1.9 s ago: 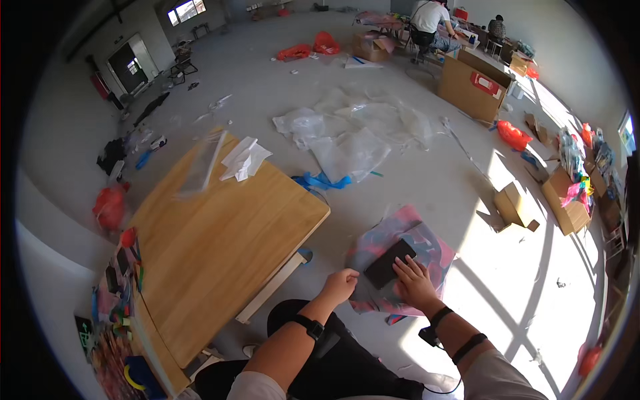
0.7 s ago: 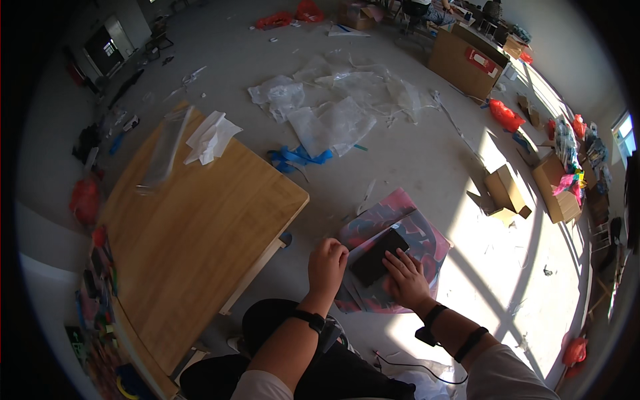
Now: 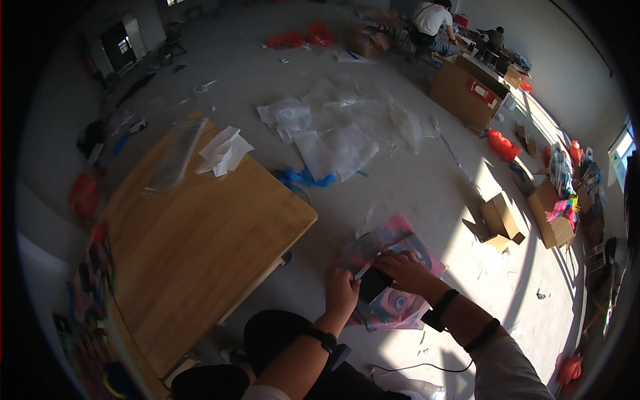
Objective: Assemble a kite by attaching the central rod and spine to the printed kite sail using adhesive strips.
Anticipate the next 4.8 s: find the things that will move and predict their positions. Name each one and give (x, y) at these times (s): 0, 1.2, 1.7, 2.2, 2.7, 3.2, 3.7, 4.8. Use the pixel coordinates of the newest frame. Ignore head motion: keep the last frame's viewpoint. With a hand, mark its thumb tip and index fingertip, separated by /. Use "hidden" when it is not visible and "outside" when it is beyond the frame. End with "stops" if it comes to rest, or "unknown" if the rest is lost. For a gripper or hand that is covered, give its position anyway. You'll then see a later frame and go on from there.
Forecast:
printed cartoon kite sail: (390, 272) (376, 274) (393, 283) (401, 376) (221, 396) (205, 327) (207, 302) (201, 293)
left hand: (359, 280)/(351, 281) (377, 296)/(369, 289) (403, 337)/(407, 315) (328, 399)/(331, 383) (146, 391)/(134, 382) (145, 329)/(136, 318) (215, 330)/(196, 312) (158, 340)/(156, 341)
right hand: (393, 287)/(377, 264) (381, 267)/(378, 263) (430, 301)/(424, 293) (494, 395)/(496, 388) (255, 339)/(232, 316) (207, 249)/(190, 227) (200, 225)/(190, 212) (277, 224)/(284, 218)

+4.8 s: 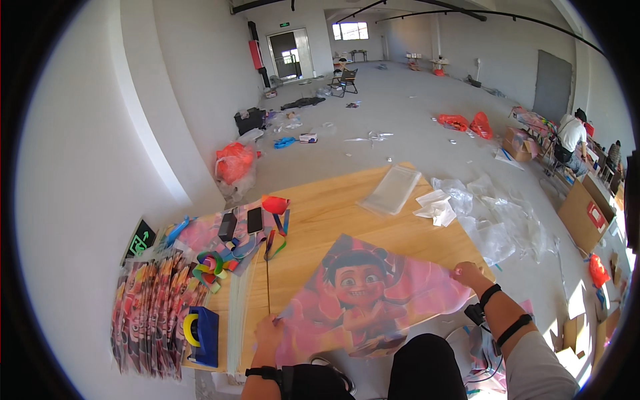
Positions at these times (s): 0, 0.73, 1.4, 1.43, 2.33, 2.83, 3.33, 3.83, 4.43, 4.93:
printed cartoon kite sail: (364, 305) (349, 274) (353, 274) (352, 275) (347, 266) stops
left hand: (285, 322)/(278, 321) (268, 277)/(266, 269) (357, 339)/(349, 318) (358, 339)/(349, 317) (353, 321)/(343, 299) (351, 322)/(341, 297) (350, 317)/(343, 296) (357, 297)/(343, 277) (368, 283)/(359, 265) (366, 310)/(354, 287)
right hand: (450, 278)/(454, 275) (426, 250)/(424, 233) (390, 318)/(388, 299) (390, 317)/(389, 298) (377, 317)/(378, 294) (370, 335)/(368, 312) (369, 329)/(366, 306) (372, 330)/(368, 306) (376, 324)/(371, 307) (413, 342)/(405, 345)

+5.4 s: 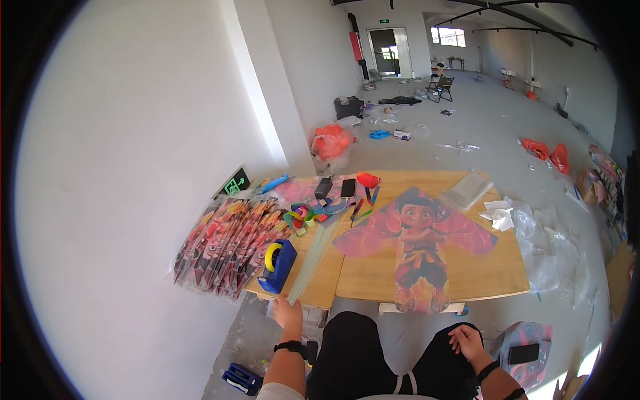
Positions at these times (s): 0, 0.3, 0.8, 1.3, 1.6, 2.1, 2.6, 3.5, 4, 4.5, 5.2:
thin white kite rod: hidden hidden hidden (297, 312) (401, 349) (459, 335) (466, 342) (470, 342) (470, 338) (407, 340) (399, 352)
left hand: (300, 301)/(289, 295) (289, 300)/(283, 301) (285, 300)/(284, 299) (288, 348)/(291, 349) (334, 364)/(335, 364) (301, 318)/(302, 316) (314, 323)/(313, 320) (310, 311)/(305, 312) (308, 313)/(303, 311) (334, 320)/(340, 316) (346, 333)/(351, 328)
right hand: (456, 331)/(450, 336) (453, 337)/(448, 340) (456, 335)/(452, 338) (447, 337)/(444, 338) (408, 355)/(400, 349) (468, 335)/(461, 334) (465, 342)/(459, 341) (469, 340)/(462, 338) (471, 339)/(463, 336) (444, 359)/(438, 353) (442, 368)/(434, 362)

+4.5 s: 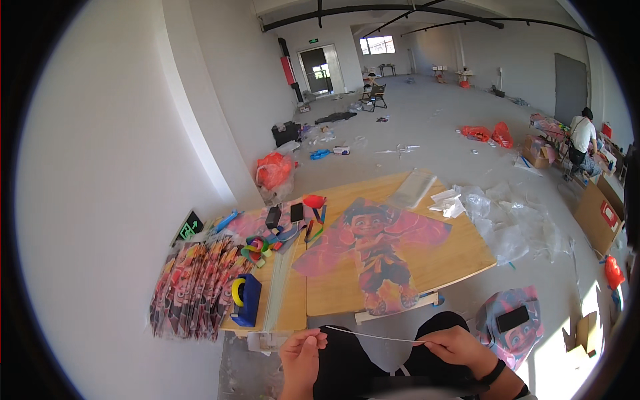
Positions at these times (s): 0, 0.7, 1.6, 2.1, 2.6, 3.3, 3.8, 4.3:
thin white kite rod: (385, 338) (380, 351) (378, 350) (371, 357) (363, 307) (367, 264) (370, 239) (368, 239)
left hand: (310, 337)/(315, 331) (323, 345)/(327, 340) (328, 348)/(333, 339) (329, 351)/(334, 346) (355, 296)/(359, 286) (357, 243)/(357, 240) (361, 241)/(363, 229) (358, 239)/(362, 231)
right hand: (428, 346)/(421, 342) (430, 354)/(420, 351) (429, 354)/(423, 352) (423, 364)/(417, 362) (397, 353)/(386, 347) (383, 307)/(383, 301) (379, 285)/(379, 281) (380, 283)/(380, 276)

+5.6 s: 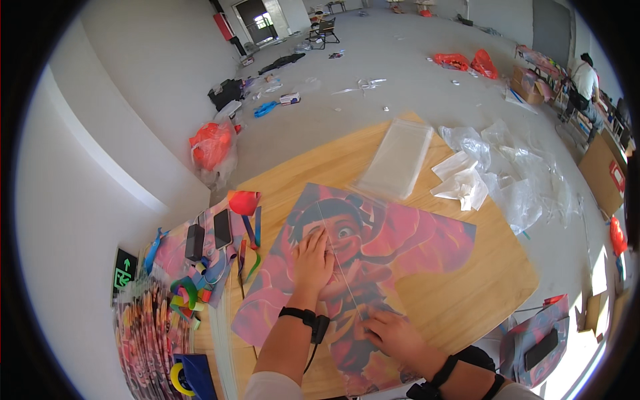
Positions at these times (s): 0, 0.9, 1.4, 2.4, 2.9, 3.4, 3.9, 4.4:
thin white kite rod: (337, 262) (336, 245) (334, 246) (336, 244) (342, 248) stops
left hand: (327, 253)/(324, 231) (333, 252)/(328, 228) (332, 254)/(326, 230) (335, 249)/(324, 227) (251, 329)/(250, 310) (202, 392)/(193, 386) (184, 365)/(203, 367) (185, 367)/(201, 366)
right hand: (369, 335)/(370, 330) (368, 308)/(366, 296) (362, 306)/(363, 295) (370, 305)/(369, 293) (409, 357)/(407, 345) (467, 380)/(462, 378) (463, 381)/(457, 381) (459, 381)/(456, 382)

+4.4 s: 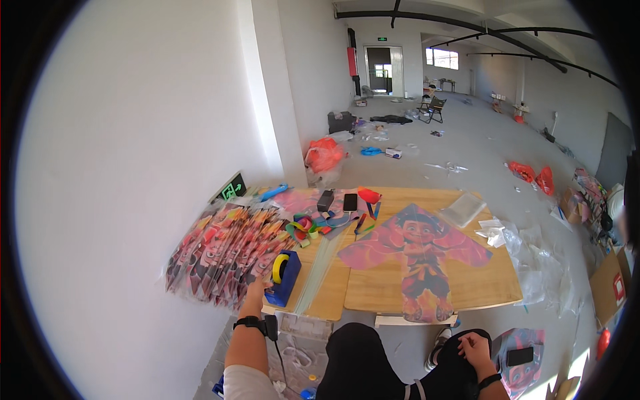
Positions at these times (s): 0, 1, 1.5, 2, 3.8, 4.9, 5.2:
small clear tape strip: (268, 283) (237, 371) outside hidden hidden hidden hidden
left hand: (258, 273)/(267, 282) (208, 355)/(238, 370) outside outside (500, 308)/(506, 284) (458, 286)/(464, 264) (445, 281)/(448, 254)
right hand: (463, 340)/(460, 342) (459, 337)/(458, 339) (328, 329)/(324, 328) (272, 295)/(273, 303) (527, 313)/(519, 301) (432, 369)/(422, 349) (417, 376)/(412, 362)

